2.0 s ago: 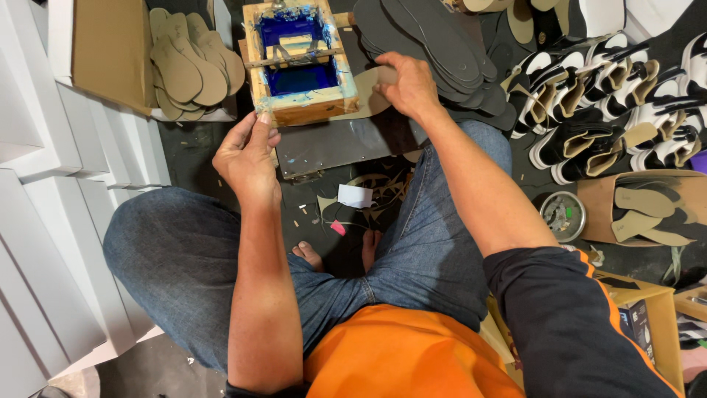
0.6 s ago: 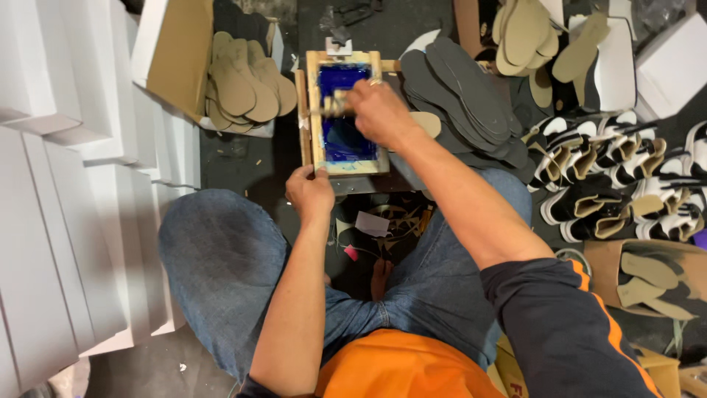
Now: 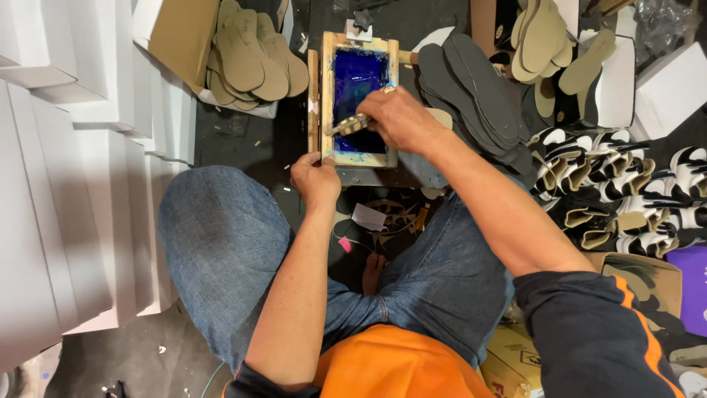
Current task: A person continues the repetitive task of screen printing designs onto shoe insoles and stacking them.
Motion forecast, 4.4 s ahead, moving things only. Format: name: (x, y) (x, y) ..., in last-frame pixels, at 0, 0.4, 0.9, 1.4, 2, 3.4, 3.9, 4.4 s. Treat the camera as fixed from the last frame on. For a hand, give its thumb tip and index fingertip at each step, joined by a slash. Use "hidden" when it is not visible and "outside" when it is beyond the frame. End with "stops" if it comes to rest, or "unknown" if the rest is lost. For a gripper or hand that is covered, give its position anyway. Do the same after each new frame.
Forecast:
wooden screen printing frame: (359, 101) (362, 100) (360, 101) (359, 104) (364, 99) (369, 93) (371, 94) (375, 92)
wooden squeegee with crossbar: (353, 124) (359, 126) (378, 131) (363, 96) (370, 94) (378, 81) stops
tan insole with black backing: (436, 118) (436, 118) (436, 118) (436, 118) (436, 118) (468, 134) (568, 80) (598, 84)
left hand: (330, 156)/(324, 155) (332, 155)/(323, 153) (332, 157)/(319, 155) (332, 159)/(321, 156) (329, 145)/(320, 145) (322, 139)/(317, 138) (321, 139)/(316, 139) (327, 138)/(321, 140)
right hand: (370, 126)/(363, 120) (363, 111)/(347, 123) (377, 115)/(379, 128) (385, 94)/(372, 87) (391, 110)/(391, 83) (510, 162)/(512, 151) (583, 137)/(588, 129) (630, 131)/(630, 129)

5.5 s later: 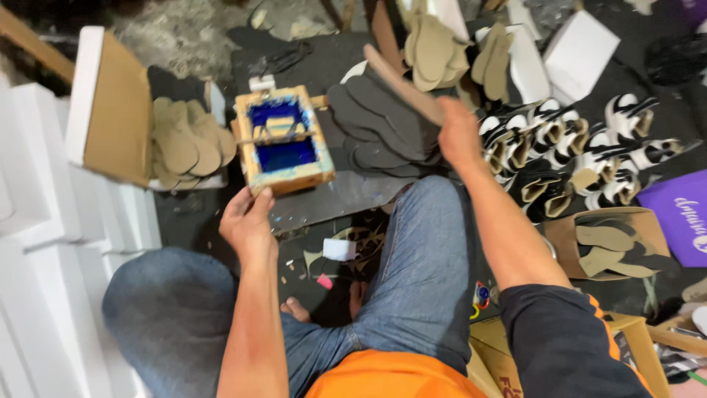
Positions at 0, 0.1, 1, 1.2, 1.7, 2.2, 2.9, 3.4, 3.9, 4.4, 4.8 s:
wooden screen printing frame: (284, 139) (284, 135) (281, 135) (282, 134) (282, 134) (284, 146) (283, 151) (283, 150) (282, 150) (286, 154) (281, 150)
wooden squeegee with crossbar: (281, 132) (281, 132) (281, 132) (281, 132) (281, 132) (280, 141) (283, 165) (297, 170) (278, 176) (280, 143) (285, 145)
tan insole with black backing: (404, 86) (409, 73) (345, 157) (342, 157) (344, 156) (327, 160) (288, 171) stops
left hand: (269, 189)/(251, 188) (263, 185)/(251, 180) (264, 183)/(248, 181) (265, 182)/(248, 180) (260, 185)/(248, 180) (268, 203)/(272, 201) (275, 208)/(265, 209) (277, 209)/(267, 211) (274, 209)/(266, 211) (277, 210)/(268, 211) (269, 203)/(262, 203)
right hand: (450, 115)/(436, 98) (463, 110)/(456, 86) (372, 141)/(356, 134) (365, 140)/(350, 133) (369, 139)/(358, 129) (313, 142)/(306, 128) (291, 160)/(283, 171) (294, 161)/(299, 166) (269, 165)/(274, 169) (291, 136)/(279, 129) (316, 138)/(316, 117)

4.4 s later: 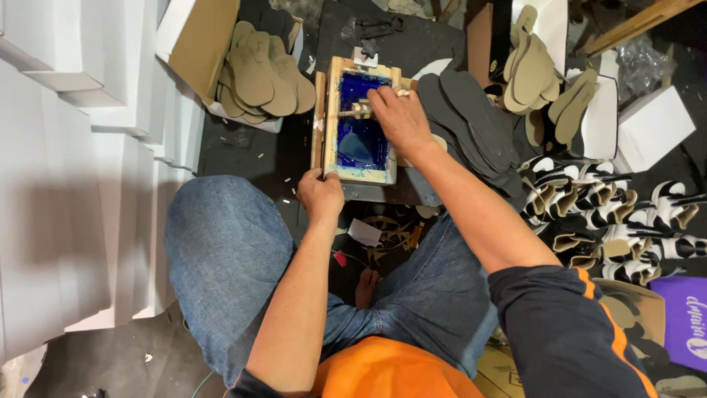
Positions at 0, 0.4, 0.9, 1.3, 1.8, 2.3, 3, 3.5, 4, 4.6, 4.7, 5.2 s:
wooden screen printing frame: (362, 122) (364, 117) (367, 116) (367, 116) (371, 112) (372, 115) (376, 114) (373, 109) (369, 115) (371, 115) (371, 116) (378, 114)
wooden squeegee with crossbar: (363, 109) (370, 114) (374, 109) (370, 113) (380, 103) stops
tan insole with black backing: (435, 144) (435, 144) (425, 146) (420, 146) (417, 147) (476, 151) (584, 127) (587, 114) stops
tan insole with black backing: hidden hidden hidden hidden (485, 114) (485, 114) (485, 114) (479, 111) (474, 110) (473, 101) (478, 97) (477, 152)
left hand: (335, 173)/(323, 171) (334, 164)/(324, 162) (331, 159)/(323, 157) (333, 159)/(323, 157) (332, 154)/(322, 152) (329, 154)/(322, 154) (329, 157)/(323, 154) (326, 153)/(320, 152) (326, 158)/(320, 158) (327, 159)/(321, 157) (327, 158)/(322, 158) (337, 154)/(328, 152)
right hand: (378, 107)/(370, 95) (406, 117)/(413, 97) (402, 128)/(401, 123) (405, 131)/(399, 121) (429, 154)/(436, 132) (521, 177)/(523, 168) (596, 176)/(600, 172) (517, 143)/(524, 134) (467, 122)/(477, 109) (492, 120)/(490, 120) (494, 121)/(492, 119) (476, 160)/(474, 162)

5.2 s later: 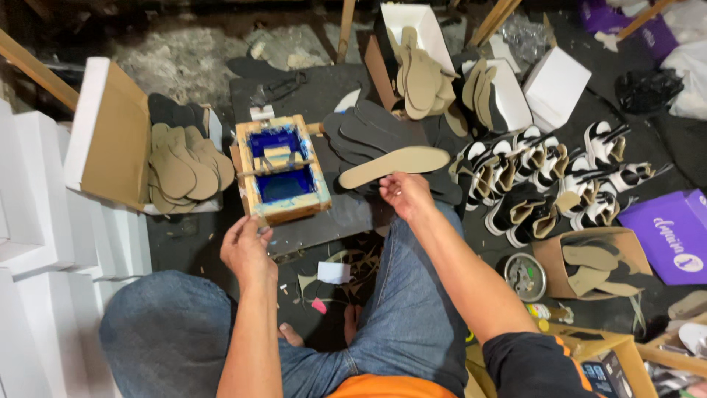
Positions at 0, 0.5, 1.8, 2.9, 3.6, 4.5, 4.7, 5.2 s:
wooden squeegee with crossbar: (277, 161) (277, 161) (277, 161) (277, 161) (277, 161) (278, 179) (273, 181) (289, 194)
tan insole with black backing: (393, 166) (386, 172) (374, 170) (335, 185) (336, 188) (267, 209) stops
left hand: (256, 217)/(249, 217) (252, 214)/(245, 215) (245, 202)/(245, 202) (247, 203)/(244, 205) (250, 209)/(245, 210) (268, 229)/(263, 231) stops
right hand: (390, 175)/(390, 177) (417, 170)/(436, 155) (409, 169)/(417, 154) (347, 174)/(343, 167) (353, 173)/(361, 164) (300, 189)/(296, 178) (292, 193)/(290, 182) (291, 175)/(285, 186)

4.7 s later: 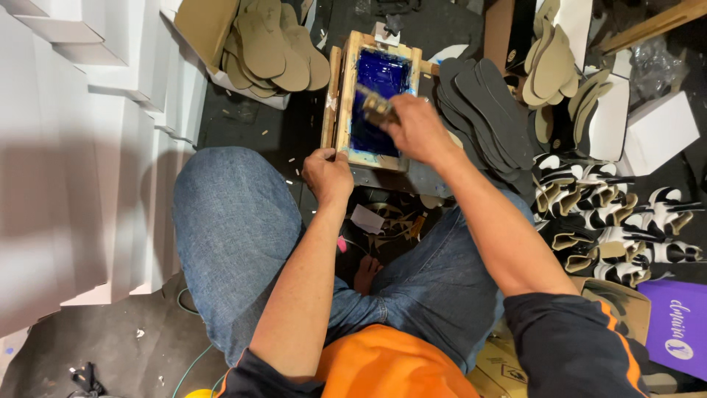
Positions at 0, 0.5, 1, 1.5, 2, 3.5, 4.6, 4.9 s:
wooden screen printing frame: (378, 102) (379, 101) (377, 102) (376, 102) (377, 103) (385, 100) (389, 101) (392, 98)
wooden squeegee with crossbar: (378, 107) (394, 129) (374, 132) (373, 113) (376, 108) (414, 98) stops
tan insole with black backing: (453, 142) (453, 142) (453, 142) (453, 142) hidden (546, 102) (590, 115) (590, 115)
tan insole with black backing: hidden hidden hidden hidden hidden (520, 116) (522, 115) (553, 115)
left hand: (343, 154)/(335, 154) (345, 154)/(336, 153) (344, 155)/(337, 154) (343, 153)/(334, 153) (343, 150)/(334, 148) (342, 142)/(330, 143) (348, 144)/(333, 143) (352, 141)/(335, 138)
right hand: (389, 129)/(390, 117) (403, 110)/(394, 120) (378, 122)/(383, 126) (378, 101)/(375, 105) (371, 127)/(379, 92) (568, 160)/(573, 152) (518, 170)/(527, 154) (580, 149)/(578, 144)

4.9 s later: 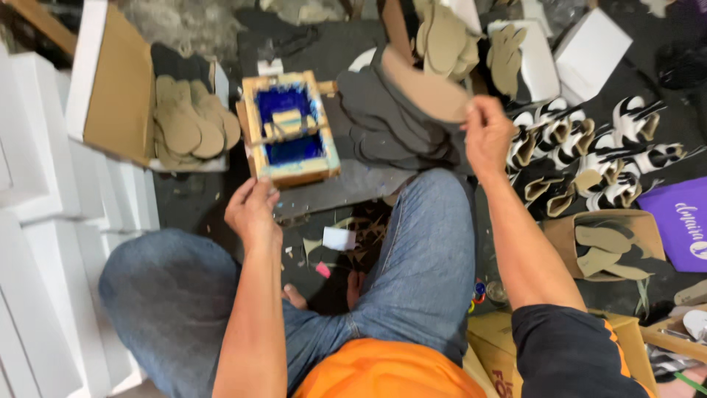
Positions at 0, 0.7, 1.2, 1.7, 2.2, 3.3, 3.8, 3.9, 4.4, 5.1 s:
wooden squeegee with crossbar: (287, 127) (287, 127) (287, 127) (287, 127) (276, 130) (281, 159) (280, 140) (279, 141) (288, 122) (288, 122)
tan insole with black backing: (426, 88) (355, 146) (352, 145) (338, 149) (338, 149) (338, 149) (338, 149) (338, 149) (338, 149) (364, 145)
left hand: (268, 179)/(255, 181) (260, 167)/(251, 167) (258, 168)/(250, 167) (267, 182)/(263, 180) (279, 193)/(267, 193) (278, 195)/(268, 196) (273, 194)/(267, 193) (271, 192)/(265, 191) (261, 167)/(258, 171) (260, 163)/(254, 169)
right hand: (473, 106)/(469, 103) (375, 133)/(374, 136) (375, 131)/(372, 131) (364, 124)/(365, 108) (300, 131)/(285, 121) (286, 146)/(290, 149) (297, 133)/(279, 124) (295, 153)/(278, 126) (340, 118)/(342, 99) (387, 143)/(388, 137)

